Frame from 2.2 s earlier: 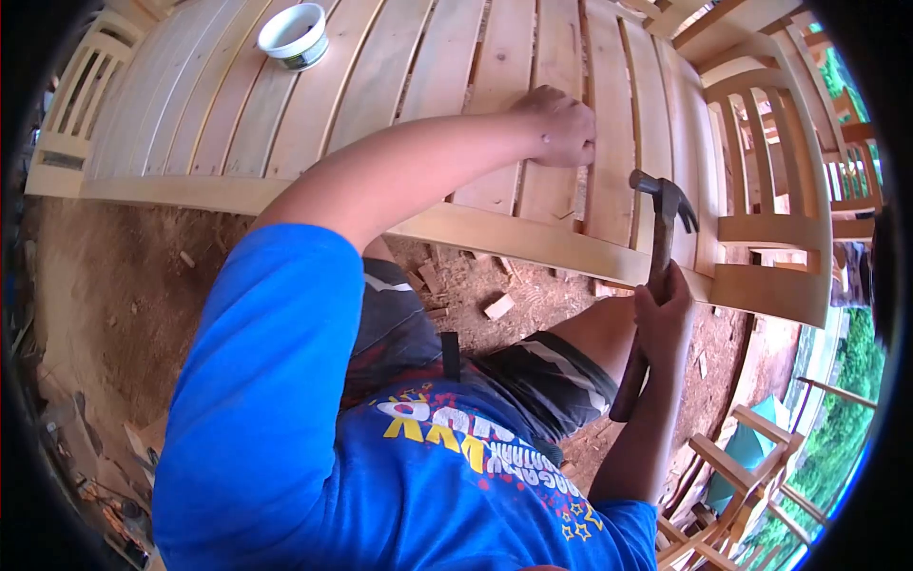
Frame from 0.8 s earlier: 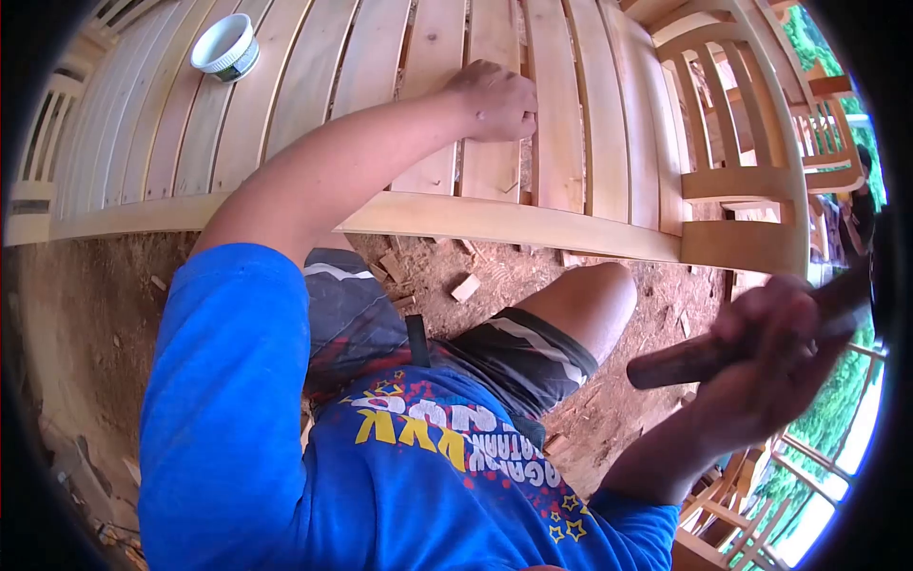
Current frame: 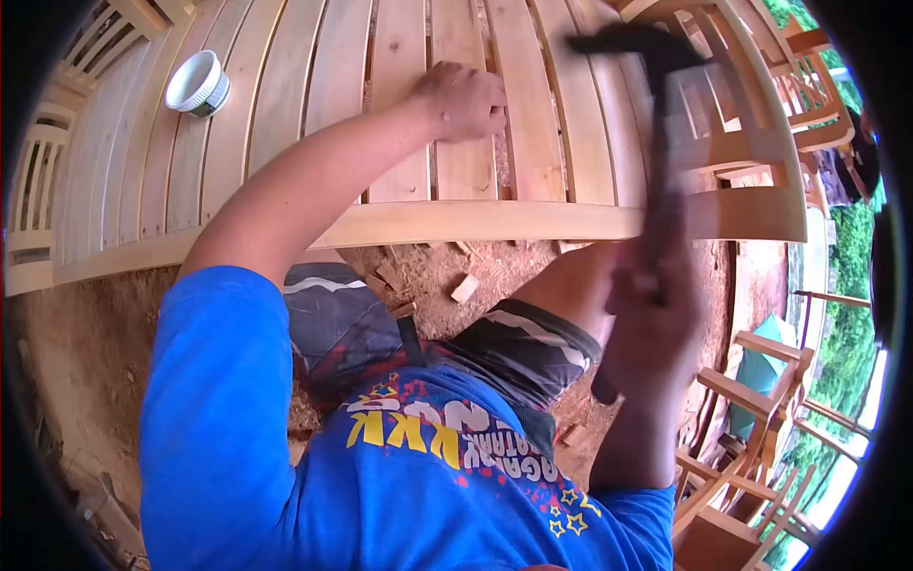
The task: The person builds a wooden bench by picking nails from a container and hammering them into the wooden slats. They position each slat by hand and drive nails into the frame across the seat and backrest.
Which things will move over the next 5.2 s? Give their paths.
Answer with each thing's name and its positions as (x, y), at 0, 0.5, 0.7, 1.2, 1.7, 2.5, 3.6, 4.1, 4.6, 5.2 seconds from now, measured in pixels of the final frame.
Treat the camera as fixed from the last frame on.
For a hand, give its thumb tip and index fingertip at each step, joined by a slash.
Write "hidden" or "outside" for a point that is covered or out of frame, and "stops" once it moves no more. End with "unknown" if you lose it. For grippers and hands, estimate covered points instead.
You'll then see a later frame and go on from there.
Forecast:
claw hammer with wooden handle: (662, 214) (753, 242) (562, 248) (553, 260) (579, 242) (571, 244) (567, 241) (565, 231) (563, 237) (605, 234)
white plastic nail cup: (198, 84) (198, 84) (198, 84) (198, 84) (198, 84) (212, 84) (290, 63) (303, 56) stops
small bunch of nails: hidden hidden hidden hidden hidden hidden hidden (289, 16) (303, 13) (545, 207)
left hand: (493, 112)/(485, 113) (493, 110)/(482, 112) (492, 111)/(482, 112) (496, 106)/(485, 105) (238, 60)/(240, 56) (197, 92)/(194, 86) (268, 76)/(268, 75) (284, 22)/(287, 25) (306, 16)/(303, 29) (552, 217)/(548, 221)
right hand: (620, 265)/(659, 190) (655, 265)/(688, 208) (567, 284)/(586, 229) (545, 286)/(560, 222) (563, 243)/(577, 213) (534, 230)/(588, 198) (529, 230)/(588, 194) (532, 232)/(588, 196) (537, 240)/(590, 186) (589, 247)/(587, 214)

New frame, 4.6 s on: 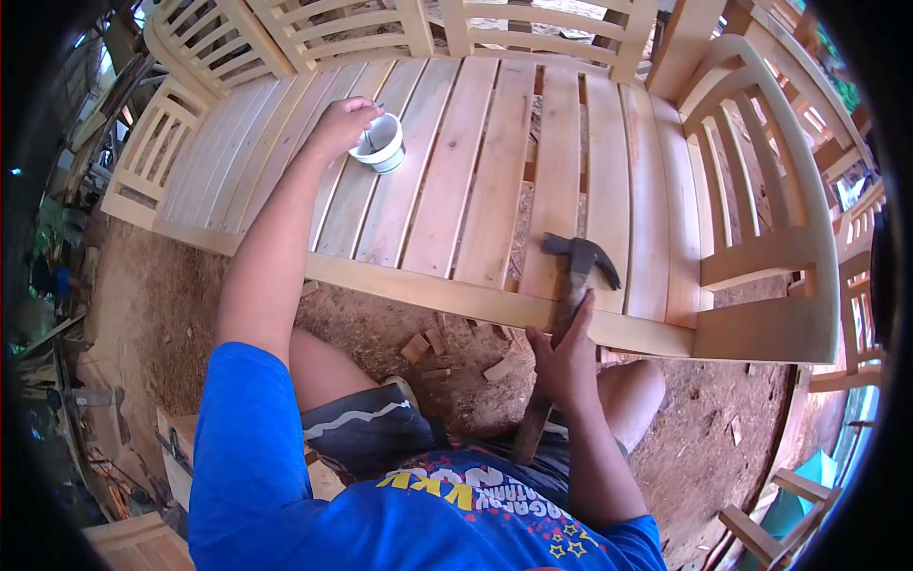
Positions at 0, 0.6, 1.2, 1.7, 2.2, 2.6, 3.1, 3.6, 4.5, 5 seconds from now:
claw hammer with wooden handle: (559, 335) (594, 338) (583, 344) (590, 362) (571, 369) (505, 380) (562, 389) (630, 406) (625, 386) (611, 378)
small bunch of nails: (378, 107) (528, 302) (554, 337) (557, 343) hidden hidden hidden hidden hidden hidden
left hand: (379, 111)/(379, 120) (529, 311)/(533, 315) (558, 345)/(565, 341) (558, 348)/(563, 352) (497, 354)/(516, 333) (467, 371)/(461, 386) (495, 410)/(504, 396) (555, 284)/(556, 276) stops
right hand: (533, 333)/(598, 292) (574, 348)/(583, 317) (562, 365)/(562, 356) (564, 371)/(566, 365) (543, 383)/(550, 381) (480, 413)/(487, 402) (525, 413)/(559, 364) (607, 418)/(660, 371) (611, 395)/(638, 327) (601, 398)/(618, 329)

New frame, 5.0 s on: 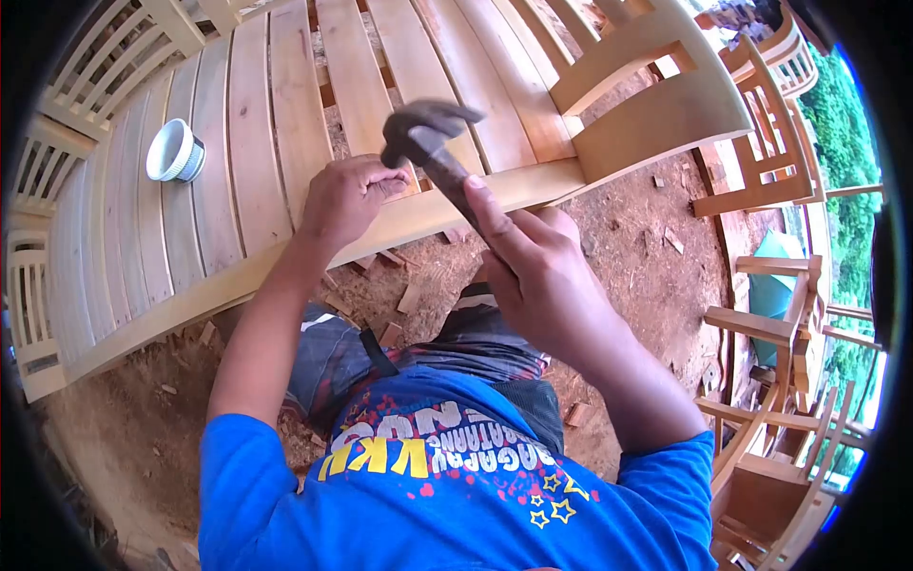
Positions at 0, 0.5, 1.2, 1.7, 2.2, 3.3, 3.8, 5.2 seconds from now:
claw hammer with wooden handle: (499, 236) (530, 207) (516, 188) (516, 188) (516, 188) (516, 188) (516, 188) (523, 204)
pale wooden seat slat: (357, 79) (357, 79) (356, 94) (350, 85) (344, 86) (340, 96) stops
left hand: (399, 185)/(394, 176) (357, 108)/(345, 104) (390, 98)/(336, 80) (388, 95)/(339, 79) (384, 95)/(334, 77) (395, 107)/(382, 108) (393, 110)/(377, 101) (391, 108)/(382, 99)
right hand: (501, 263)/(472, 178) (506, 193)/(522, 151) (394, 193)/(396, 179) (398, 188)/(398, 179) (394, 190)/(395, 181) (386, 191)/(394, 184) (390, 193)/(394, 184) (509, 207)/(529, 172)

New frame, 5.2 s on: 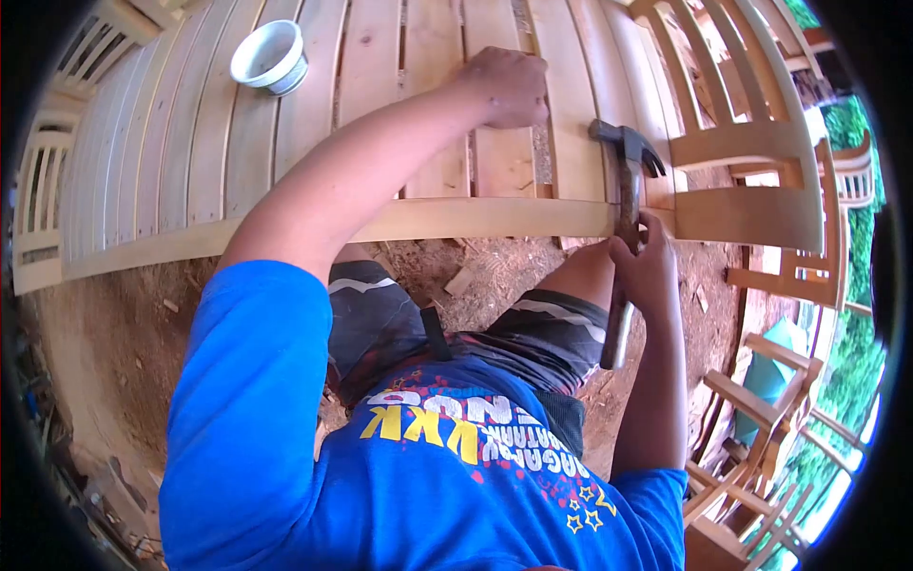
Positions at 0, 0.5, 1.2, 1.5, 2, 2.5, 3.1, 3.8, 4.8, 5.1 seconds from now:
claw hammer with wooden handle: (626, 243) (648, 270) (689, 260) (595, 275) (602, 274) (602, 285) (610, 281) (595, 297) (672, 295) (689, 287)
left hand: (539, 103)/(526, 88) (532, 103)/(516, 97) (539, 100)/(527, 90) (538, 108)/(523, 99) (536, 101)/(525, 85) (538, 110)/(524, 96) (613, 303)/(604, 267) (585, 290)/(595, 302) (597, 184)/(592, 177) (594, 190)/(592, 179)
right hand: (616, 242)/(639, 214) (629, 293)/(649, 231) (668, 291)/(689, 227) (599, 295)/(608, 252) (602, 285)/(620, 230) (591, 289)/(618, 236) (572, 307)/(574, 305) (559, 326)/(560, 320) (639, 306)/(645, 291) (656, 302)/(663, 281)

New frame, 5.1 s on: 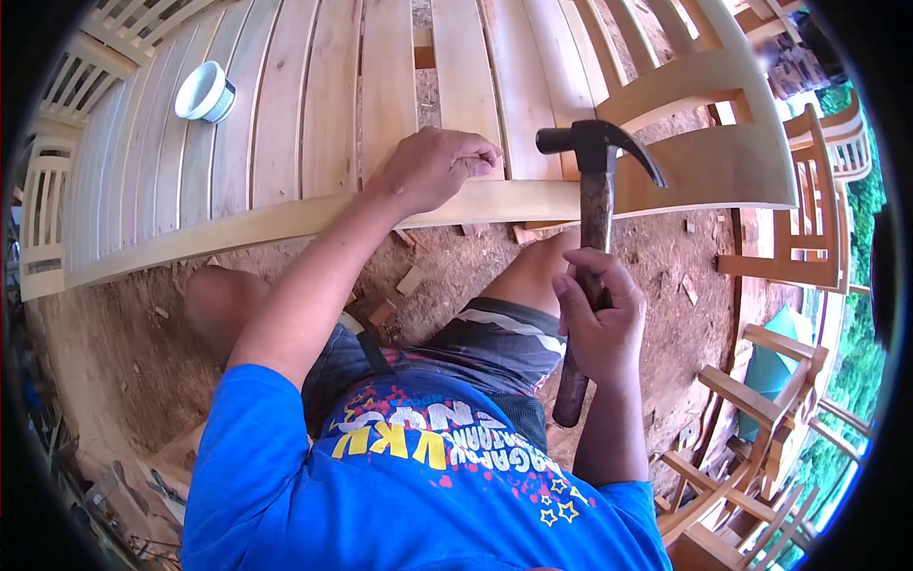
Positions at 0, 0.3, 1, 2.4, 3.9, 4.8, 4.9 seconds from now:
claw hammer with wooden handle: (593, 260) (619, 228) (569, 245) (561, 176) stops
pale wooden seat slat: (465, 74) (465, 74) (465, 74) (459, 50) (451, 65) stops
left hand: (485, 166)/(487, 156) (484, 164)/(487, 154) (482, 168)/(483, 155) (490, 63)/(461, 35) (479, 48)/(417, 21) stops
right hand: (556, 281)/(564, 256) (580, 275)/(590, 236) (559, 265)/(567, 200) (490, 173)/(492, 166) (476, 172)/(481, 163) stops

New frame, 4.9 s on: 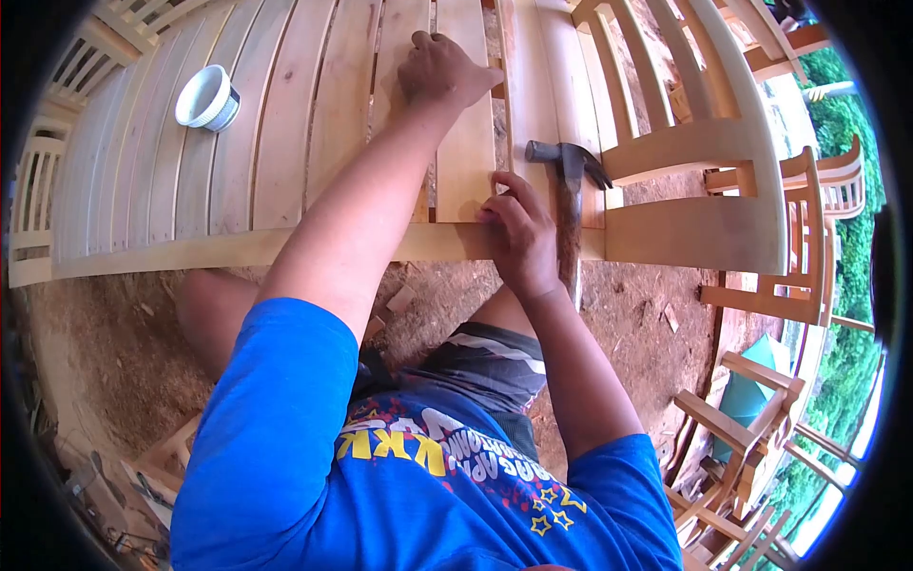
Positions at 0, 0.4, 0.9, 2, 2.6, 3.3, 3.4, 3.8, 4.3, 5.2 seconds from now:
claw hammer with wooden handle: (569, 237) (569, 237) (574, 258) (534, 130) (553, 255) (529, 277) (516, 287) (431, 310) (415, 297) (410, 295)
pale wooden seat slat: (465, 106) (463, 111) (464, 107) (459, 76) (456, 100) (462, 104) (463, 102) (461, 104) stops
left hand: (496, 76)/(436, 49) (490, 79)/(437, 49) (498, 96)/(488, 75) (503, 146)/(480, 144) (498, 142)/(491, 136) (496, 142)/(483, 141) stops
right hand: (484, 219)/(490, 209) (480, 218)/(486, 209) (572, 250)/(604, 224) (518, 102)/(522, 103) (557, 266)/(554, 210) (536, 299)/(525, 243) (518, 309)/(513, 252) (421, 336)/(442, 271) (401, 325)/(420, 262) (407, 321)/(425, 261)

